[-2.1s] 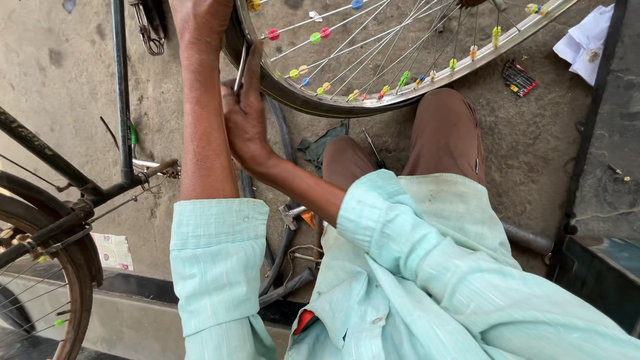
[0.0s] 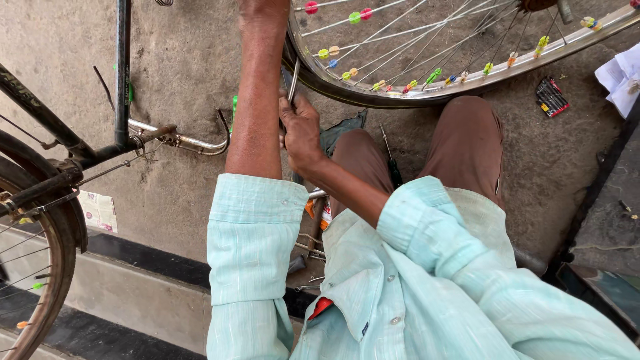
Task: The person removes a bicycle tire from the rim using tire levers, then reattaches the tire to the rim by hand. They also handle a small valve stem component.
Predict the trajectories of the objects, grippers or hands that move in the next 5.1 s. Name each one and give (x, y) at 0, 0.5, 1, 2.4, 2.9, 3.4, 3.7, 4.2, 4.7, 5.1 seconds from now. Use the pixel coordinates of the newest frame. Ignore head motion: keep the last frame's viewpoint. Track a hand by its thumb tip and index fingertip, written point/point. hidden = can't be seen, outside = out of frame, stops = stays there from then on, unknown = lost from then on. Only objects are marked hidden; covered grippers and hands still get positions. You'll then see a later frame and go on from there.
bicycle wheel with black tire and colorful spoke beads: hidden hidden (473, 30) outside (457, 29) (450, 33) (481, 23) (519, 15) (514, 20) (519, 17)
metal tire lever: (293, 84) (295, 76) (299, 97) hidden (352, 44) (448, 92) (471, 89) (365, 82) (334, 53) (317, 63)
right hand: (280, 96)/(272, 97) (275, 96)/(269, 94) (286, 109)/(282, 109) (357, 97)/(346, 90) (343, 72)/(332, 64) (438, 83)/(437, 70) (462, 96)/(458, 85) (378, 99)/(367, 67) (358, 60)/(335, 48) (326, 77)/(312, 75)

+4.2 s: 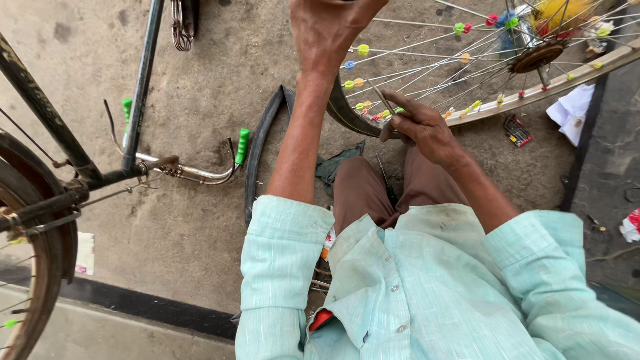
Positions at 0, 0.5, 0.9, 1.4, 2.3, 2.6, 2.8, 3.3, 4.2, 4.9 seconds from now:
bicycle wheel with black tire and colorful spoke beads: (510, 50) (510, 50) (513, 48) (511, 51) (501, 63) (500, 63) (500, 63) (527, 51) (522, 56) (537, 46)
metal tire lever: (385, 102) (362, 76) (346, 84) (284, 108) (342, 105) (361, 105) (372, 104) (350, 95) hidden hidden
left hand: outside outside/(349, 8) outside/(355, 2) outside/(355, 4) outside/(335, 9) unknown
right hand: (397, 115)/(386, 90) (383, 81)/(362, 73) (354, 95)/(340, 95) (294, 92)/(286, 86) (302, 116)/(299, 118) (335, 131)/(333, 129) (374, 125)/(361, 96) (368, 104)/(351, 94) (300, 112)/(291, 110) (307, 125)/(311, 116)

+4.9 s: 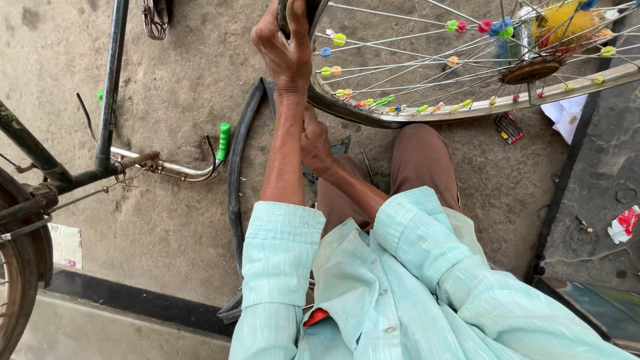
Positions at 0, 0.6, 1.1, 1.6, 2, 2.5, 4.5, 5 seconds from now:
bicycle wheel with black tire and colorful spoke beads: (510, 55) (505, 61) (498, 54) (497, 49) (482, 55) (506, 110) (411, 62) (398, 50)
metal tire lever: hidden hidden (335, 90) (326, 92) (311, 113) (326, 110) (350, 122) (343, 116)
left hand: (294, 7)/(293, 26) (292, 15)/(288, 41) (296, 25)/(287, 28) (294, 26)/(281, 24) (286, 22)/(282, 16) (306, 30)/(312, 24) (275, 12)/(268, 23) (277, 25)/(270, 38)
right hand: (286, 129)/(290, 119) (306, 124)/(308, 121) (363, 104)/(345, 88) (355, 100)/(339, 93) (313, 124)/(307, 125) (326, 121)/(318, 119) (345, 128)/(353, 125) (339, 120)/(347, 119)

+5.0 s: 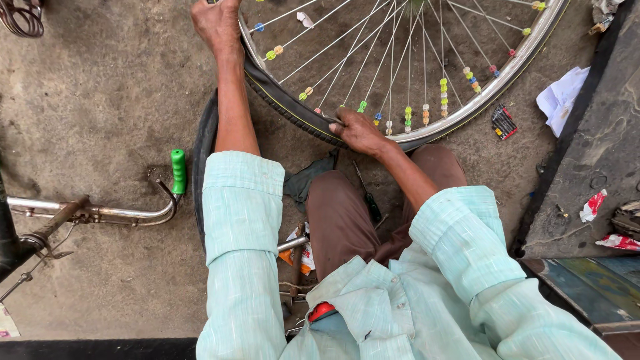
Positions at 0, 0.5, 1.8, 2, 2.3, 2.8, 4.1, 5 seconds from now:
bicycle wheel with black tire and colorful spoke beads: (405, 40) (395, 70) outside outside outside outside outside (412, 44)
metal tire lever: (335, 120) (348, 119) (388, 85) (398, 83) (399, 83) (403, 89) hidden (382, 91)
left hand: outside/(224, 8) (239, 25)/(204, 22) (378, 115)/(384, 97) (380, 113)/(387, 92) (385, 111)/(396, 88) (393, 110)/(399, 75) (270, 43)/(291, 58) (250, 66)/(265, 78)
right hand: (332, 127)/(339, 123) (344, 133)/(346, 130) (395, 102)/(396, 96) (396, 101)/(393, 95) (402, 96)/(398, 90) (411, 94)/(408, 89) (391, 115)/(388, 104) (374, 114)/(385, 108)

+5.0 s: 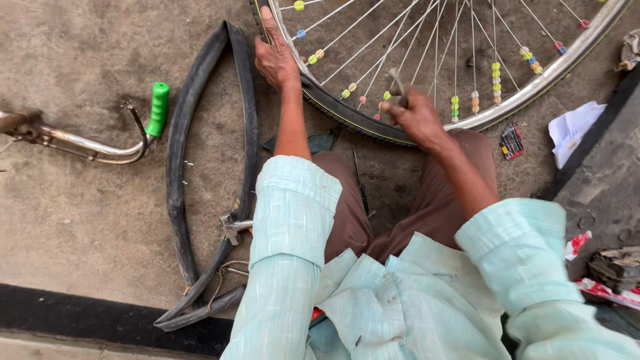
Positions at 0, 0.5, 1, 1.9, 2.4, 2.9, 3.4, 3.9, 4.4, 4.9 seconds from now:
bicycle wheel with black tire and colorful spoke beads: (440, 45) (422, 50) (418, 50) (422, 25) (426, 59) (425, 67) (428, 59) (424, 62) (414, 53) (410, 42)
metal tire lever: (398, 86) (344, 78) (349, 77) (345, 104) (335, 108) (326, 111) (329, 108) (354, 105) (362, 99) (365, 94)
left hand: (264, 17)/(272, 38) (295, 20)/(288, 36) (302, 21)/(303, 37) (313, 31)/(308, 41) (318, 42)/(303, 56) (303, 37)/(310, 59) (303, 41)/(308, 62) (303, 42)/(310, 64) (307, 37)/(314, 57) (312, 37)/(317, 56)
right hand: (385, 108)/(394, 104) (354, 87)/(335, 74) (361, 76)/(346, 78) (347, 114)/(341, 98) (315, 132)/(345, 110) (315, 153)/(340, 111) (337, 157)/(346, 113) (382, 128)/(362, 103) (377, 89)/(362, 93) (376, 88)/(365, 98)

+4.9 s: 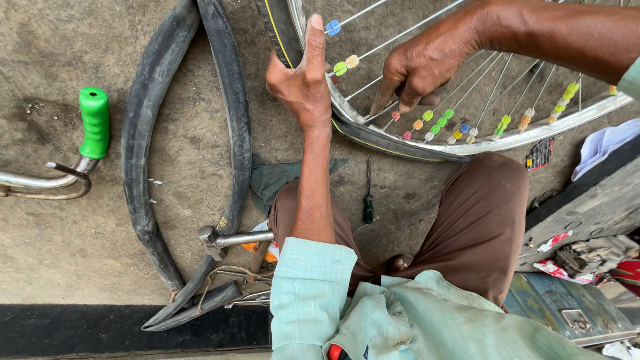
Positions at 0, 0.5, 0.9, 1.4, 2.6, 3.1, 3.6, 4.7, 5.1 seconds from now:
bicycle wheel with black tire and colorful spoke beads: (470, 70) (475, 73) (459, 56) (481, 87) (475, 84) (461, 85) (432, 76) (500, 63) (477, 67)
metal tire lever: (382, 111) (382, 117) (387, 137) hidden (347, 134) (383, 122) (395, 129) (411, 147) hidden
left hand: (313, 28)/(318, 51) (316, 25)/(316, 42) (326, 24)/(321, 34) (320, 18)/(302, 30) (309, 59)/(320, 69) (312, 58)/(320, 66) (319, 62)/(325, 65) (357, 47)/(347, 45) (347, 26)/(336, 45)
right hand: (400, 112)/(379, 110) (396, 120)/(378, 118) (394, 155)/(374, 126) (334, 160)/(370, 134) (358, 184)/(370, 134) (411, 153)/(388, 115) (411, 125)/(397, 124) (414, 174)/(409, 130) (368, 152)/(390, 125)

